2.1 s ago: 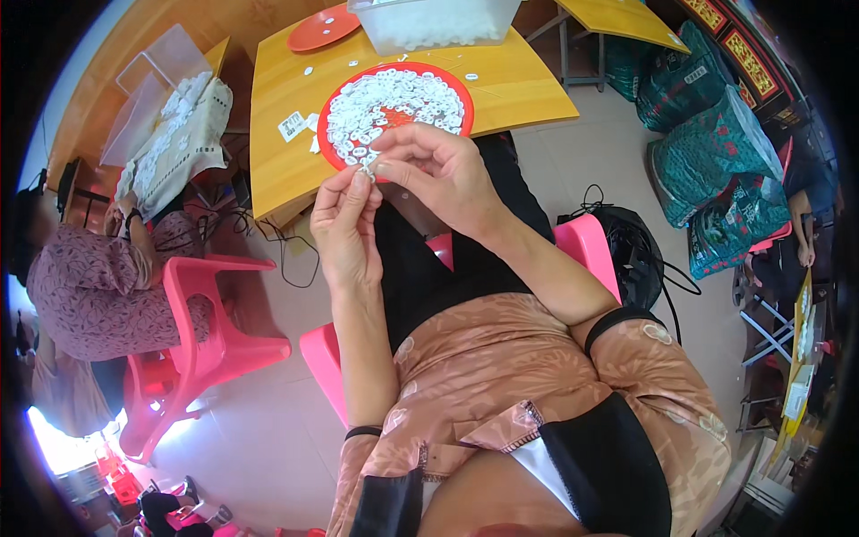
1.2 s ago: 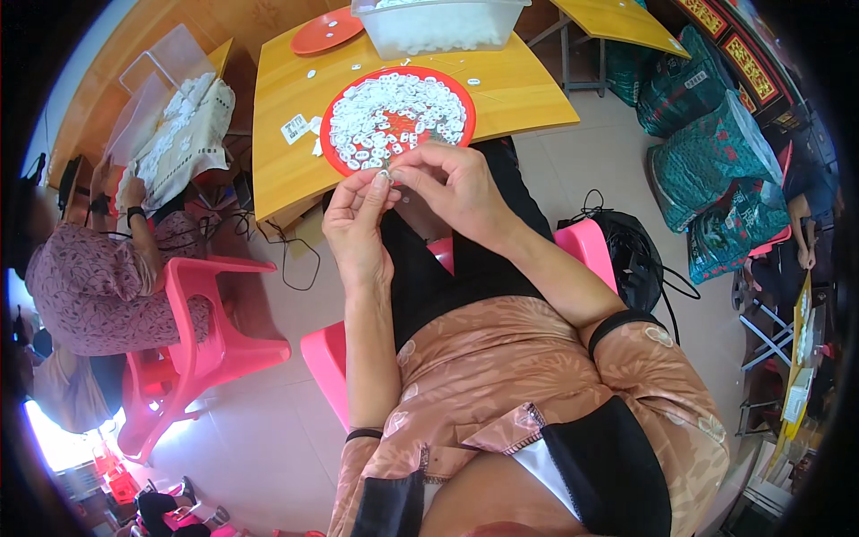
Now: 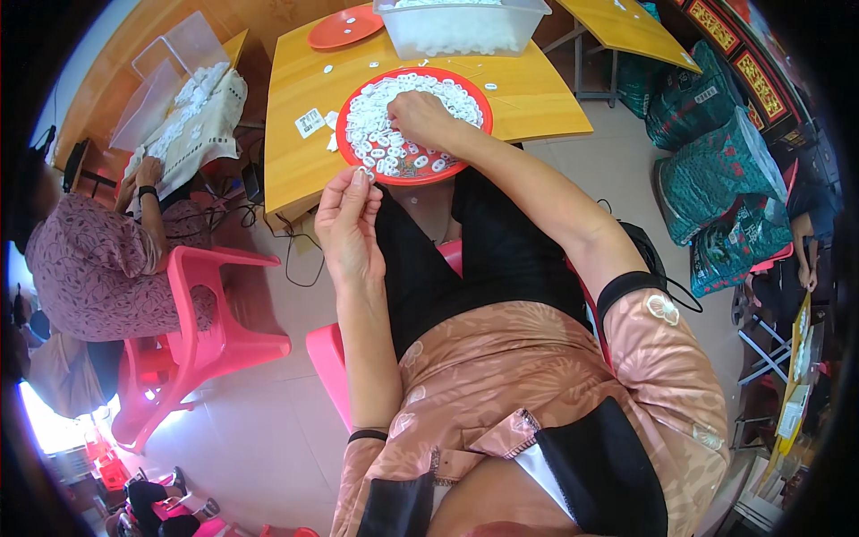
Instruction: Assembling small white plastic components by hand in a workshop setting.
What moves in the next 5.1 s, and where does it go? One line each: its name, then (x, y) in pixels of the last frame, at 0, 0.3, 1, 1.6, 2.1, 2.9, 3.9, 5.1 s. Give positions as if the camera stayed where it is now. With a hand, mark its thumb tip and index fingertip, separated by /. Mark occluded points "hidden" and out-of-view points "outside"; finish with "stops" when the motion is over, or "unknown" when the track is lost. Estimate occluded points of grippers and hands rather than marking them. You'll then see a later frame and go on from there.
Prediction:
small white plastic insert: (366, 173) (346, 187) (336, 201) (352, 195) (357, 188) (374, 166) (369, 93) (385, 101)
left hand: (358, 190)/(357, 182) (341, 201)/(340, 194) (329, 216)/(331, 207) (344, 211)/(344, 203) (351, 201)/(351, 194) (367, 176)/(369, 172) (362, 99)/(371, 96) (376, 105)/(383, 102)
right hand: (395, 134)/(398, 130) (406, 126)/(409, 126) (405, 128)/(399, 125) (420, 126)/(419, 124) (425, 143)/(429, 137) (424, 134)/(426, 129) (395, 93)/(387, 83) (397, 95)/(390, 87)

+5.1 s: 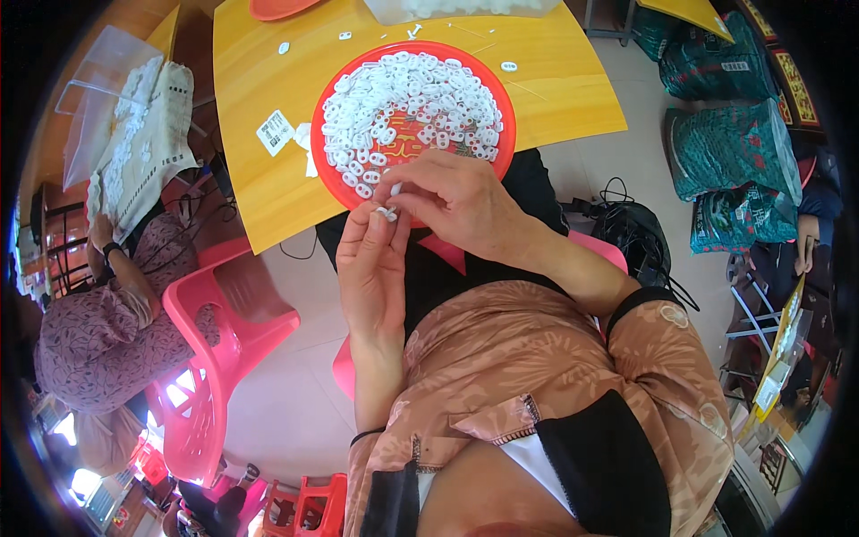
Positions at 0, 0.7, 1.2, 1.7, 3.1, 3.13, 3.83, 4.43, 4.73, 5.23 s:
small white plastic insert: (387, 213) (401, 219) (402, 217) (401, 214) (414, 215) (414, 216) (418, 229) (419, 233) (419, 230) (428, 235)
white oval two-hole plastic shell: (396, 189) (416, 201) (415, 199) (412, 198) (418, 206) (419, 208) (418, 219) (420, 222) (418, 217) (425, 225)
left hand: (372, 230)/(382, 211) (392, 236)/(389, 229) (395, 232)/(391, 226) (392, 229)/(389, 223) (414, 225)/(405, 203) (414, 224)/(405, 199) (416, 241)/(414, 210) (411, 240)/(416, 206) (398, 236)/(417, 208) (402, 250)/(431, 207)
right hand: (407, 207)/(393, 194) (434, 218)/(413, 190) (434, 219)/(412, 196) (430, 219)/(412, 199) (441, 222)/(425, 188) (441, 222)/(425, 186) (437, 239)/(437, 249) (444, 241)/(438, 253) (443, 250)/(435, 241) (441, 248)/(451, 237)

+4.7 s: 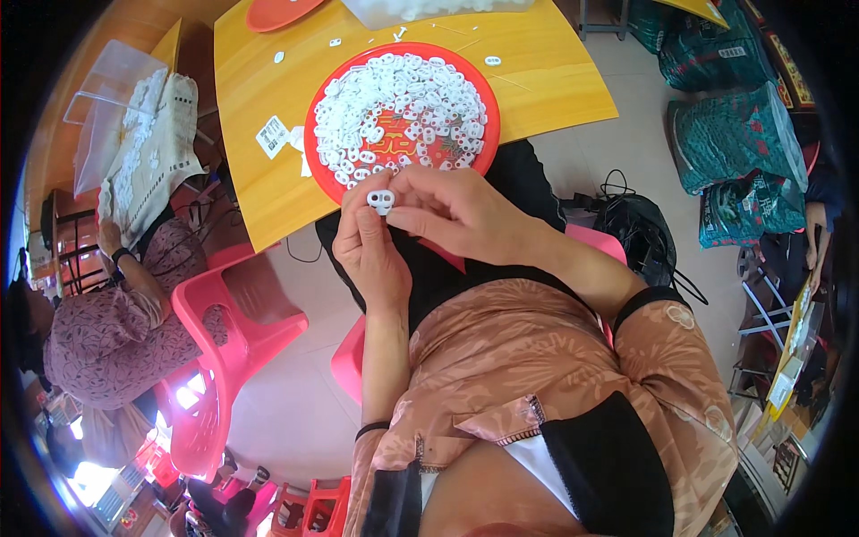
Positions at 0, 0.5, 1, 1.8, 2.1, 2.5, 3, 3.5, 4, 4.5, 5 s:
white oval two-hole plastic shell: (380, 199) (385, 206) (359, 173) (373, 178) (377, 181) (379, 187) (381, 208) (403, 355) outside outside outside
left hand: (364, 218)/(383, 193) (363, 228)/(392, 190) (342, 193)/(372, 170) (361, 198)/(376, 170) (368, 198)/(387, 165) (365, 206)/(388, 176) (362, 235)/(379, 196) (394, 368)/(398, 327) outside outside (353, 475)/(338, 447)
right hand: (399, 226)/(395, 220) (403, 227)/(410, 215) (374, 209)/(361, 184) (393, 206)/(386, 182) (395, 206)/(391, 181) (393, 212)/(389, 188) (404, 221)/(398, 221) (429, 369)/(439, 379) outside outside (322, 122)/(323, 146)

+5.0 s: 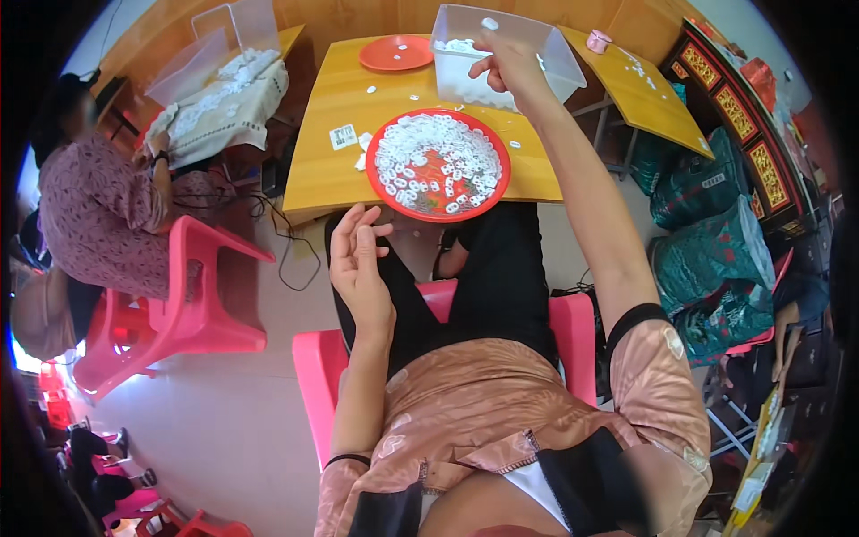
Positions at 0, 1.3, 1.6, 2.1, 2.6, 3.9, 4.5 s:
left hand: (365, 237)/(365, 218) (404, 278)/(403, 273) (404, 277)/(403, 272) (404, 276)/(403, 271) (403, 275)/(403, 270) (426, 216)/(426, 208) (444, 207)/(446, 207)
right hand: (489, 45)/(472, 62) (427, 178)/(428, 176) (431, 176)/(435, 174) (422, 182)/(425, 181) (421, 172)/(427, 170) (437, 213)/(433, 217) (457, 206)/(461, 205)

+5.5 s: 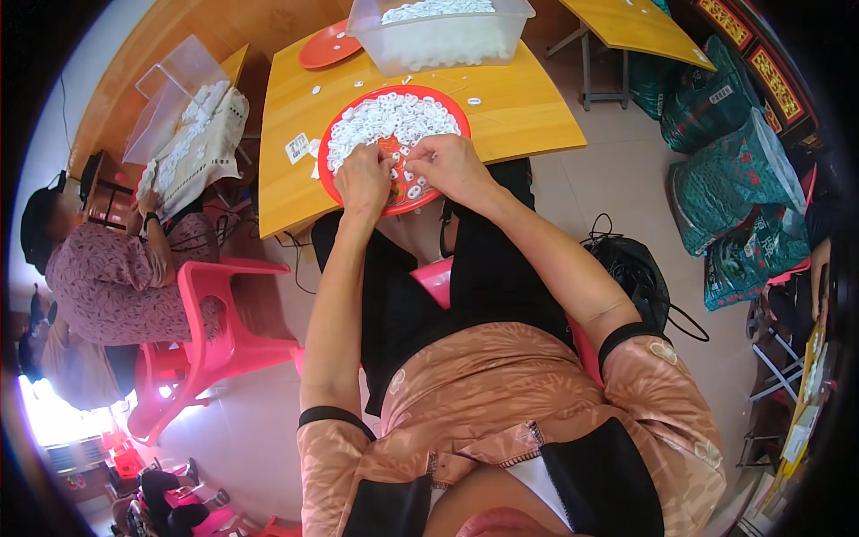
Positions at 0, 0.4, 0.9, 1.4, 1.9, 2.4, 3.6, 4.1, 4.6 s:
left hand: (394, 171)/(385, 171) (394, 167)/(387, 169) (394, 190)/(389, 189) (386, 196)/(389, 197) (376, 192)/(387, 197) (346, 179)/(359, 184) (401, 139)/(396, 142) (405, 145)/(409, 139) (422, 142)/(419, 125)
right hand: (416, 177)/(417, 172) (417, 163)/(421, 161) (405, 179)/(405, 196) (400, 189)/(400, 202) (390, 191)/(389, 200) (445, 132)/(442, 141) (459, 129)/(460, 132) (449, 146)/(447, 144) (436, 148)/(430, 147)

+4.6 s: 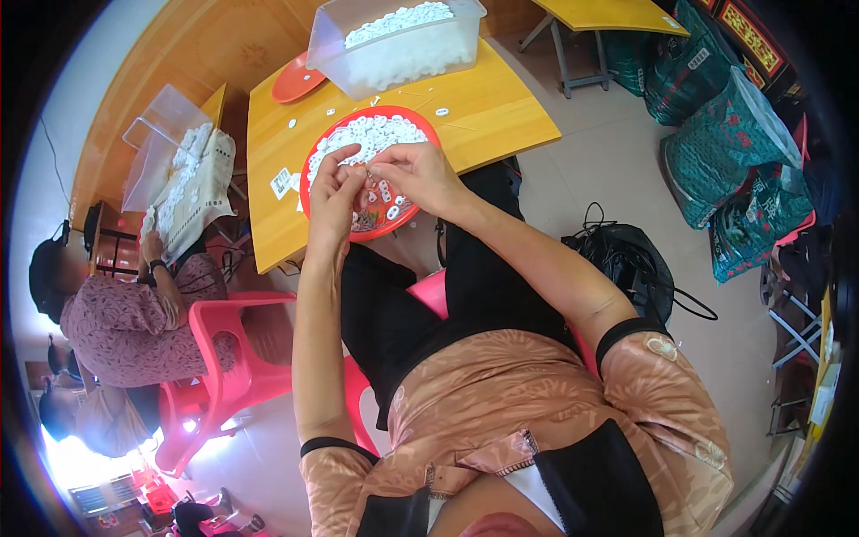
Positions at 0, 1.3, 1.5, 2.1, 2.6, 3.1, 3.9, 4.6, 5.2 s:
small white plastic insert: hidden hidden hidden hidden hidden (253, 282) (253, 316) stops
left hand: (366, 180)/(363, 162) (365, 185)/(363, 175) (368, 192)/(366, 185) (373, 194)/(376, 195) (362, 185)/(359, 186) (255, 298)/(256, 289) (258, 329)/(263, 321) (259, 336)/(263, 331) (260, 335)/(265, 333)
right hand: (380, 182)/(376, 181) (389, 172)/(387, 172) (391, 166)/(389, 168) (387, 165)/(385, 165) (379, 169)/(379, 170) (257, 298)/(256, 294) (264, 319)/(263, 315) (267, 326)/(266, 324) (272, 326)/(269, 325)

